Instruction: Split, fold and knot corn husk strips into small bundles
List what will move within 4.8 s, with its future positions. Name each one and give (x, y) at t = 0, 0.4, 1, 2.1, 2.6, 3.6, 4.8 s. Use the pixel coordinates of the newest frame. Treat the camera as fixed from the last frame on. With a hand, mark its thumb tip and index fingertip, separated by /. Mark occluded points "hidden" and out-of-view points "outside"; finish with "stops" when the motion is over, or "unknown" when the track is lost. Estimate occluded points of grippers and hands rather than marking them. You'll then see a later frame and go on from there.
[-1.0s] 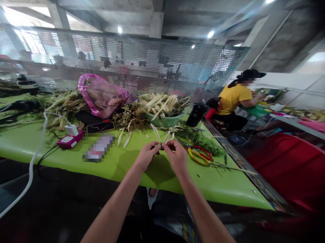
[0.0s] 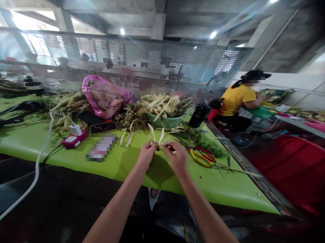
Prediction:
pale corn husk strip bundle: (157, 144) (163, 146) (164, 147) (161, 148) (161, 148) (161, 147) (158, 144)
left hand: (158, 145)/(157, 147) (162, 152)/(166, 148) (164, 152)/(166, 153) (160, 152)/(160, 152) (162, 153)/(162, 153) (162, 151)/(162, 155) (157, 141)/(160, 143)
right hand: (164, 146)/(163, 146) (164, 145)/(163, 144) (171, 143)/(170, 141) (163, 149)/(163, 149) (163, 149)/(161, 149) (166, 148)/(163, 147) (167, 145)/(168, 147)

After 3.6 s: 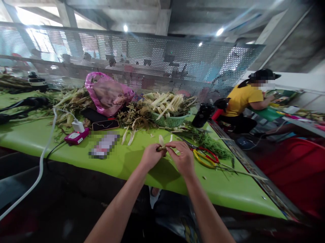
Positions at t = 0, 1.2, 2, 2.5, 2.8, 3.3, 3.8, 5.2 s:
pale corn husk strip bundle: (164, 146) (161, 143) (159, 142) (159, 141) (163, 142) (163, 144) (166, 145) (168, 147)
left hand: (165, 150)/(164, 154) (160, 140)/(163, 142) (165, 143)/(165, 144) (161, 140)/(161, 139) (163, 142)/(164, 141) (162, 141)/(162, 143) (167, 144)/(168, 148) (169, 146)/(172, 151)
right hand: (169, 147)/(167, 146) (170, 144)/(171, 146) (163, 147)/(163, 148) (160, 153)/(161, 154) (169, 143)/(167, 146) (171, 142)/(171, 145) (169, 144)/(168, 143) (174, 139)/(170, 139)

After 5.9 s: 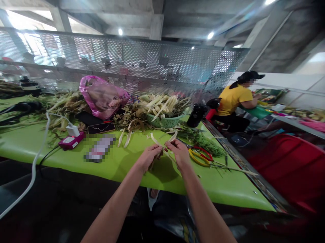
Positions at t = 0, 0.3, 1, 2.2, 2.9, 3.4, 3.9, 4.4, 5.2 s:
pale corn husk strip bundle: (164, 147) (159, 145) (157, 143) (157, 144) (154, 144) (159, 145) (161, 148) stops
left hand: (164, 146)/(165, 150) (159, 143)/(161, 145) (158, 142)/(159, 140) (157, 142)/(159, 143) (155, 141)/(156, 142) (162, 148)/(160, 145) (164, 150)/(162, 150) (161, 147)/(159, 146) (159, 148)/(160, 146)
right hand: (167, 142)/(166, 143) (162, 147)/(163, 151) (162, 146)/(165, 145) (161, 146)/(160, 147) (161, 147)/(161, 151) (162, 147)/(162, 146) (167, 145)/(168, 145) (160, 149)/(162, 148) (162, 149)/(162, 148)

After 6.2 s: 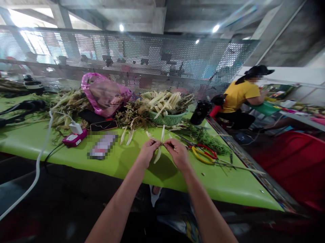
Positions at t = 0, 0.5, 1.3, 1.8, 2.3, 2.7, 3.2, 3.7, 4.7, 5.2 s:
left hand: (162, 141)/(161, 143) (164, 144)/(162, 148) (160, 141)/(158, 144) (158, 139)/(161, 141) (156, 139)/(162, 143) (166, 143)/(165, 145) (168, 146)/(167, 146) (167, 146)/(168, 146) (162, 141)/(160, 142) (160, 141)/(158, 143)
right hand: (165, 143)/(165, 146) (167, 143)/(166, 145) (161, 145)/(161, 147) (164, 144)/(163, 142) (167, 144)/(166, 140) (167, 144)/(167, 141) (169, 141)/(169, 143) (168, 141)/(168, 139) (165, 143)/(166, 146) (161, 144)/(165, 148)

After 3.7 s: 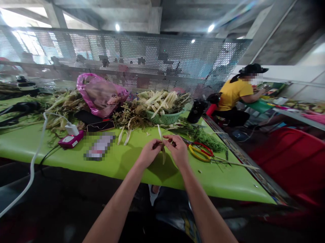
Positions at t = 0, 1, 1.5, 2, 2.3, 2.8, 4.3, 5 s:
pale corn husk strip bundle: (162, 142) (158, 141) (157, 141) (161, 143) (160, 142) (155, 139) (162, 144) (152, 140)
left hand: (164, 145)/(165, 145) (159, 141)/(157, 141) (157, 140)/(156, 142) (158, 140)/(160, 144) (160, 142)/(159, 142) (156, 139)/(155, 136) (163, 146)/(162, 146) (155, 137)/(151, 138)
right hand: (165, 140)/(164, 138) (161, 142)/(163, 145) (158, 143)/(162, 147) (165, 141)/(166, 142) (166, 140)/(167, 138) (156, 146)/(157, 146) (163, 141)/(164, 143) (163, 144)/(162, 138)

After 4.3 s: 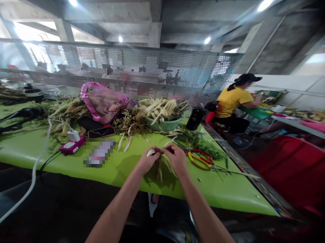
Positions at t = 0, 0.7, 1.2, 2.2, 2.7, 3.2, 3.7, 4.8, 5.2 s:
pale corn husk strip bundle: (160, 151) (151, 147) (149, 145) (153, 148) (159, 151) (158, 148) (161, 151) (156, 148) (161, 150)
left hand: (162, 153)/(160, 153) (154, 144)/(150, 144) (153, 145)/(149, 144) (156, 148)/(153, 147) (161, 154)/(162, 155) (160, 149)/(159, 151) (163, 152)/(162, 154) (158, 149)/(157, 153) (161, 156)/(163, 155)
right hand: (162, 148)/(163, 150) (162, 151)/(161, 145) (152, 159)/(146, 156) (162, 151)/(159, 149) (162, 150)/(162, 149) (161, 150)/(164, 151) (163, 149)/(164, 148) (161, 150)/(160, 148) (161, 150)/(166, 150)

